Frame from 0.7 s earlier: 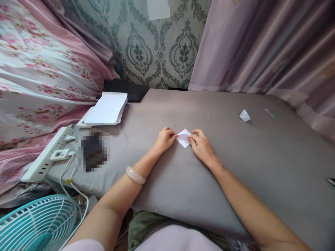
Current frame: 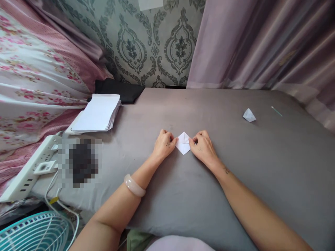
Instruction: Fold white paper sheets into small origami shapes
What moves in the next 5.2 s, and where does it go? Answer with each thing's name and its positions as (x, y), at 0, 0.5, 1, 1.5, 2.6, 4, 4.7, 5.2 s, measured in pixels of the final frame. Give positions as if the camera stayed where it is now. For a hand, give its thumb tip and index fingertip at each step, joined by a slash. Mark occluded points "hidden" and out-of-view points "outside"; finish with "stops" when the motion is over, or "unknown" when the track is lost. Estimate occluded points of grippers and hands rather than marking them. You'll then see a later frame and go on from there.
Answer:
folded white origami paper: (183, 143) (184, 143) (184, 143) (184, 143) (183, 144) (182, 143) (182, 135) (181, 132)
left hand: (176, 139)/(174, 141) (176, 138)/(173, 142) (176, 139)/(173, 142) (176, 139)/(173, 142) (174, 141)/(182, 138) (177, 140)/(175, 139) (179, 132)/(179, 130) (180, 136)/(180, 135)
right hand: (191, 139)/(192, 143) (191, 140)/(193, 143) (193, 139)/(194, 143) (194, 141)/(188, 134) (193, 143)/(182, 137) (184, 142)/(185, 146) (186, 134)/(188, 132) (185, 137)/(186, 130)

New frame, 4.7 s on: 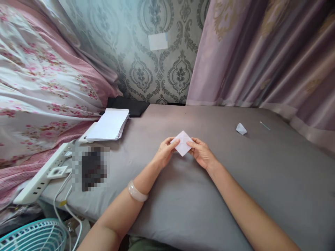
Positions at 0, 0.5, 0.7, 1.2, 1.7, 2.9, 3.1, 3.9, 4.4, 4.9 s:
folded white origami paper: (183, 143) (182, 141) (184, 143) (185, 149) (182, 149) (182, 149) (183, 149) (182, 148) (179, 148) (179, 149)
left hand: (181, 140)/(180, 139) (182, 144)/(181, 143) (182, 145)/(181, 146) (180, 150)/(180, 151) (178, 150)/(176, 152) (176, 149)/(173, 151) (175, 149)/(180, 145) (176, 151)/(184, 147) (170, 147)/(171, 148) (175, 150)/(173, 151)
right hand: (187, 142)/(188, 140) (185, 144)/(187, 139) (188, 145)/(187, 141) (191, 150)/(186, 152) (190, 150)/(190, 153) (189, 149)/(192, 153) (188, 148)/(192, 153) (186, 154)/(180, 148) (181, 156)/(181, 150) (183, 149)/(181, 146)

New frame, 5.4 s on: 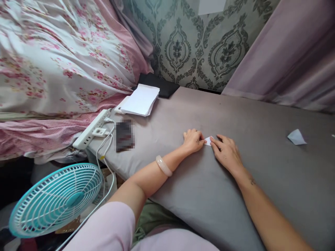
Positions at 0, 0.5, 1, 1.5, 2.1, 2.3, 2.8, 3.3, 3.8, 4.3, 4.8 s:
folded white origami paper: (208, 142) (220, 137) (225, 143) (225, 151) (220, 137) (220, 136) (222, 138) (230, 142) (225, 150) (222, 139) (219, 144)
left hand: (206, 141)/(203, 141) (215, 138)/(210, 134) (224, 144)/(220, 138) (223, 148)/(217, 148) (217, 140)/(213, 140) (218, 141)/(214, 140) (220, 142)/(216, 142) (225, 145)/(222, 147) (224, 149)/(219, 150) (223, 143)/(215, 139) (224, 144)/(221, 140)
right hand: (213, 144)/(210, 139) (225, 140)/(229, 132) (225, 141)/(220, 139) (230, 140)/(227, 148) (230, 143)/(224, 138) (228, 145)/(222, 136) (226, 143)/(224, 141) (234, 142)/(226, 147) (231, 145)/(223, 153) (227, 144)/(226, 142) (224, 145)/(227, 138)

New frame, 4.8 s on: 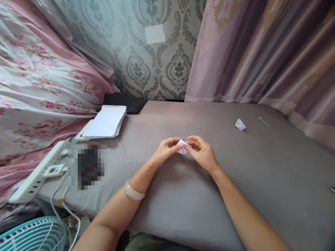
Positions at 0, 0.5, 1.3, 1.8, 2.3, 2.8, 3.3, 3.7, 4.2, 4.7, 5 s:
folded white origami paper: (182, 146) (182, 142) (184, 145) (187, 151) (184, 150) stops
left hand: (184, 146)/(184, 142) (178, 140)/(177, 140) (184, 147)/(182, 148) (189, 151)/(184, 155) (184, 149)/(181, 151) (178, 149)/(179, 148) (179, 155)/(180, 152) (179, 149)/(178, 151) (178, 148)/(177, 150) (177, 148)/(176, 150) (176, 148)/(178, 146)
right hand: (185, 146)/(188, 139) (186, 142)/(183, 143) (187, 143)/(187, 142) (188, 143)/(185, 147) (186, 148)/(185, 151) (185, 149)/(183, 147) (190, 157)/(181, 154) (187, 151)/(186, 153) (188, 148)/(189, 152) stops

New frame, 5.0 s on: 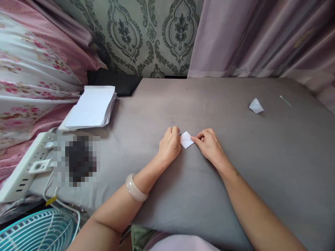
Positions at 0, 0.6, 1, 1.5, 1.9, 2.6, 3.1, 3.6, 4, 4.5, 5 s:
folded white origami paper: (186, 140) (187, 141) (184, 141) (184, 140) (186, 141) (179, 146) (188, 130) (187, 133) stops
left hand: (178, 137)/(180, 135) (181, 144)/(186, 141) (177, 148)/(182, 148) (179, 140)/(179, 142) (181, 141)/(180, 141) (183, 136)/(177, 139) (188, 138)/(185, 135) (182, 135)/(184, 134) (182, 138)/(183, 140) (181, 135)/(181, 136) (181, 135)/(181, 134)
right hand: (192, 136)/(196, 140) (193, 140)/(182, 134) (189, 142)/(182, 136) (187, 136)/(184, 138) (187, 138)/(184, 132) (184, 147)/(182, 144) (189, 137)/(187, 134) (194, 136)/(189, 135) (191, 139)/(187, 139) (191, 134)/(192, 137) (190, 134)/(193, 137)

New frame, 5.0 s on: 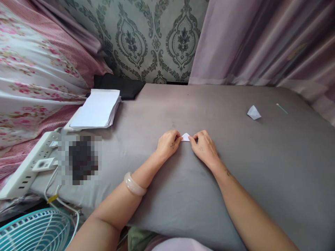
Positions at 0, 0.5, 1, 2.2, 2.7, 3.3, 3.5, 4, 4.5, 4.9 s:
folded white origami paper: (186, 137) (188, 138) (185, 137) (189, 131) (192, 140) (186, 132) (185, 131) (187, 134) (192, 141) (191, 146)
left hand: (181, 138)/(181, 137) (182, 137)/(186, 137) (180, 138)/(180, 136) (187, 138)/(181, 131) (192, 144)/(188, 139) (186, 137)/(184, 136) (185, 136)/(183, 135) (185, 136)/(184, 133) (187, 136)/(193, 141) (189, 145)/(187, 148)
right hand: (191, 137)/(193, 140) (195, 138)/(191, 136) (184, 146)/(183, 137) (194, 135)/(195, 128) (193, 136)/(190, 143) (192, 138)/(188, 131) (192, 140)/(186, 130) (188, 139)/(188, 137) (195, 140)/(192, 146) (197, 146)/(193, 152)

